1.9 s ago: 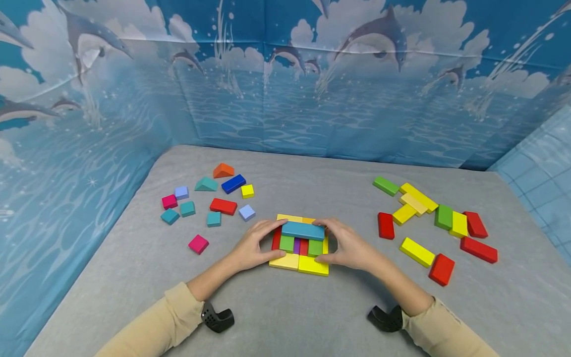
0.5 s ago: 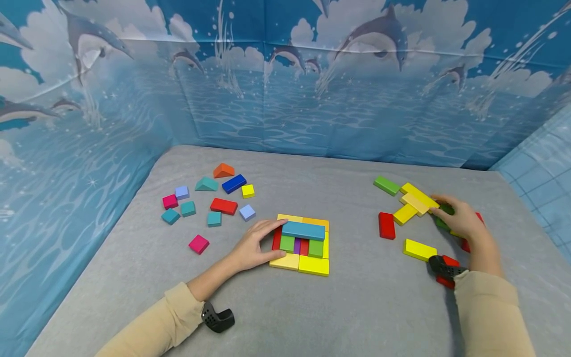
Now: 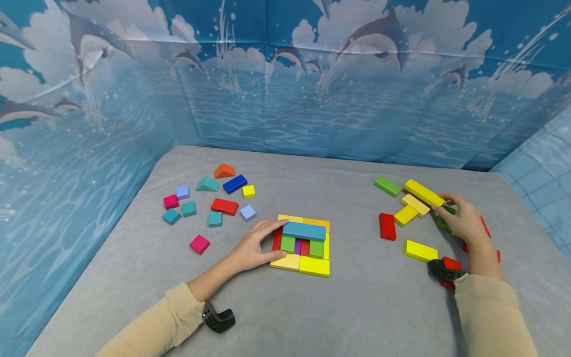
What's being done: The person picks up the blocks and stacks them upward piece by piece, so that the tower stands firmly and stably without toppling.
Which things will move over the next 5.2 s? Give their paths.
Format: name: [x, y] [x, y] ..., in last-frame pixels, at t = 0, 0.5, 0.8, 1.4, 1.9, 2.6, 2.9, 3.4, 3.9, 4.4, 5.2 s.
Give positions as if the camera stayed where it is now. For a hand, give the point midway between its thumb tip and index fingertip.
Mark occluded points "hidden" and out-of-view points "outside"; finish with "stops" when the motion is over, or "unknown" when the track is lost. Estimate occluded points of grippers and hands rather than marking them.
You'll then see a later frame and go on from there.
long yellow block: [425, 194] [372, 194] [317, 236] [304, 246] stops
red rectangular block: [387, 226] [387, 226] [387, 226] [387, 226] [387, 226] [387, 226] [387, 226] [387, 226] [384, 224] [315, 233] [300, 235]
right hand: [443, 200] [394, 201] [343, 239] [328, 251] [327, 247] [326, 242] [333, 238] [394, 223] [390, 225] [324, 234] [310, 235]

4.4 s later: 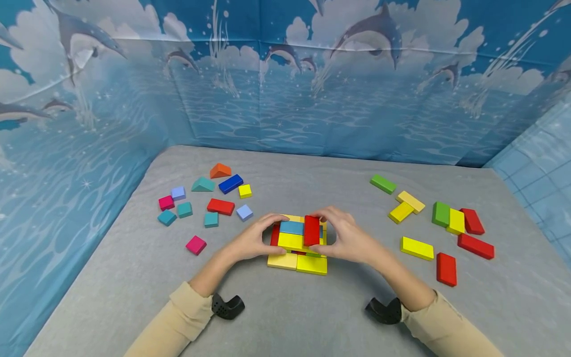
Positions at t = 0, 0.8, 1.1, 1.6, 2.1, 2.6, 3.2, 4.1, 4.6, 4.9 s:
red rectangular block: [311, 231] [296, 233] stops
orange-red rectangular block: [446, 269] [446, 269] [446, 269] [446, 269] [452, 267] [386, 233] [315, 235] [308, 234] stops
right hand: [321, 232] [306, 233] [349, 233] [438, 262] [453, 266] [390, 235] [319, 236] [313, 236] [321, 234] [380, 229]

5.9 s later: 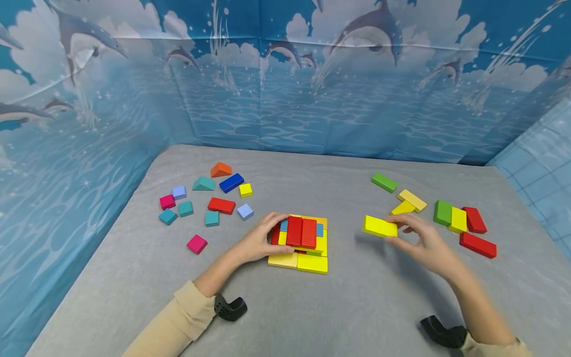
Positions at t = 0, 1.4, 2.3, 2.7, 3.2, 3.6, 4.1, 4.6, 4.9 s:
bright yellow rectangular block: [381, 227] [302, 221] stops
golden yellow rectangular block: [402, 208] [402, 208] [402, 210] [395, 209] [325, 221] [303, 235] stops
right hand: [394, 231] [332, 212] [412, 209] [405, 210] [338, 224] [315, 237] [314, 238] [318, 229] [318, 230]

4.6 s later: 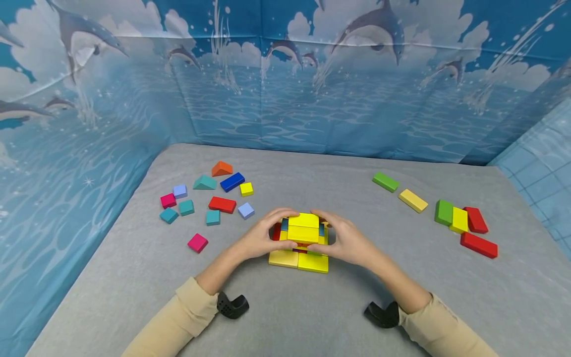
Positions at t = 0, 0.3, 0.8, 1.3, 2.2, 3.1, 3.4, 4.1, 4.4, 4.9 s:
pale yellow rectangular block: [413, 200] [413, 200] [413, 200] [413, 200] [352, 196] [305, 218] stops
green rectangular block: [443, 212] [443, 212] [443, 212] [443, 212] [443, 212] [443, 212] [443, 212] [445, 212] [444, 212] [431, 215]
right hand: [319, 229] [319, 230] [342, 215] [424, 198] [366, 200] [319, 221] [347, 206] [452, 209] [450, 209] [436, 214]

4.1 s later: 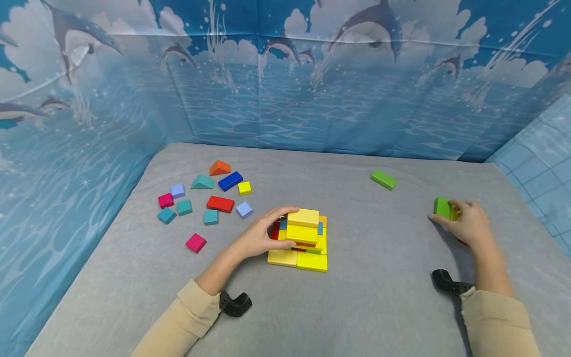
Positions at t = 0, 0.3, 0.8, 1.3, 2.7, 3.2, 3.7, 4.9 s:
green rectangular block: [443, 209] [442, 209] [429, 212] [415, 207] [301, 231] stops
green rectangular block: [384, 179] [384, 179] [384, 179] [384, 179] [384, 179] [384, 179] [384, 179] [310, 213]
right hand: [450, 207] [448, 207] [434, 211] [426, 208] [316, 229] [319, 225] [389, 175] [328, 213]

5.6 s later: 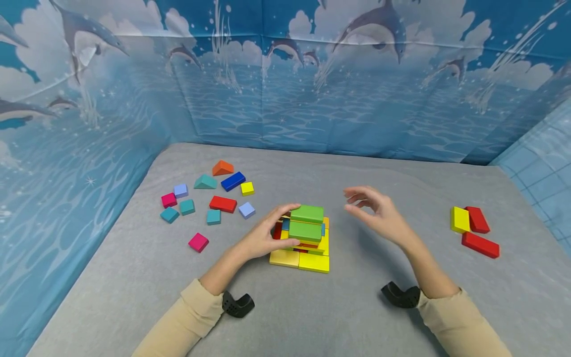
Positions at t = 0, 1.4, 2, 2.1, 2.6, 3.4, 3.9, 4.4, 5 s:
red rectangular block: [477, 219] [473, 199] [327, 227] [316, 230] [307, 228] stops
lemon yellow rectangular block: [460, 220] [460, 220] [460, 220] [460, 220] [460, 220] [460, 220] [460, 220] [455, 217] [373, 192]
right hand: [355, 201] [484, 204] [347, 230] [334, 235] [326, 235] [325, 224] [437, 197] [461, 220] [389, 198]

